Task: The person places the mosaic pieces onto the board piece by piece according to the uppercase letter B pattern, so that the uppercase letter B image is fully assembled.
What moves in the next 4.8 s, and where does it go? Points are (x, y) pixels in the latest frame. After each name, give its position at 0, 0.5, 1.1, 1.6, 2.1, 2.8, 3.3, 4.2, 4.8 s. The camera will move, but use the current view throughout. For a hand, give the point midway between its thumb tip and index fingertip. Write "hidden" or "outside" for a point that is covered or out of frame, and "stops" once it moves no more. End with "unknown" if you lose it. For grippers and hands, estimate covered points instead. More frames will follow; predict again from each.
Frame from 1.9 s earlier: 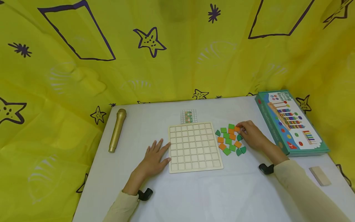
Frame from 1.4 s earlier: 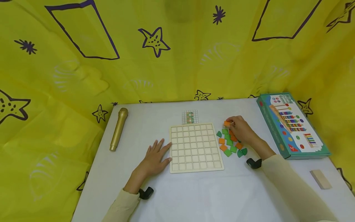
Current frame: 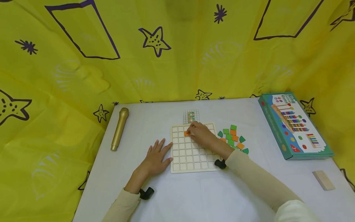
light green square tile: (234, 128) (234, 126) (234, 125) (233, 124) (227, 123) (197, 131) (192, 133) stops
right hand: (191, 135) (227, 125) (238, 125) (236, 124) (231, 122) (200, 131) (196, 134) (221, 131) (222, 127)

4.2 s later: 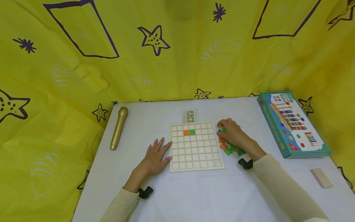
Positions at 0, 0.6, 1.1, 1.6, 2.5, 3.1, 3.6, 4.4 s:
dark green quarter-circle tile: (219, 132) (219, 126) (220, 126) (220, 126) (198, 131) stops
right hand: (220, 130) (221, 126) (221, 126) (221, 125) (199, 132) (202, 134) (227, 126) (227, 126)

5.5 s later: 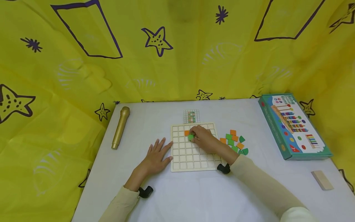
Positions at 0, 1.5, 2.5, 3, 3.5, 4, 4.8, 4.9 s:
orange square tile: (233, 132) (233, 132) (232, 128) (228, 129) (209, 135) (201, 138) stops
right hand: (193, 137) (231, 126) (235, 128) (231, 129) (212, 134) (204, 139) (218, 134) (225, 133)

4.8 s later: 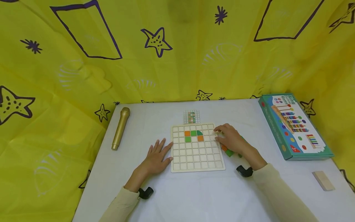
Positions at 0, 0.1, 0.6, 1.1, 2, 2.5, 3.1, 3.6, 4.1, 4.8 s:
orange square tile: (235, 138) (235, 138) (235, 138) (237, 132) (224, 127) (202, 136) (188, 145) stops
right hand: (218, 135) (226, 133) (238, 136) (240, 132) (227, 127) (204, 137) (191, 147) (201, 144) (232, 135) (231, 133)

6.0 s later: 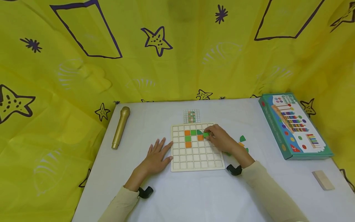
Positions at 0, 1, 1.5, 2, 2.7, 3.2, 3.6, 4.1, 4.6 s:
light green square tile: (206, 134) (195, 145) stops
dark green quarter-circle tile: (242, 139) (242, 139) (242, 137) (241, 136) (237, 135) (229, 135) (209, 141) (201, 143) (201, 144)
right hand: (208, 134) (199, 146) (241, 136) (242, 137) (239, 135) (231, 136) (211, 143) (202, 145) (203, 146)

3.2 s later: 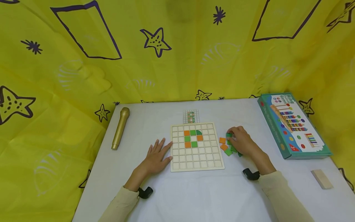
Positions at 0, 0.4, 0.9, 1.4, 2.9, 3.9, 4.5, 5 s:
dark green quarter-circle tile: (229, 135) (209, 141) (200, 143) stops
light green square tile: (230, 142) (230, 142) (230, 142) (230, 142) (230, 139) (221, 134) (191, 150) (188, 151)
right hand: (230, 136) (210, 143) (201, 145) (202, 146) (233, 138) (222, 134) (193, 153) (191, 155)

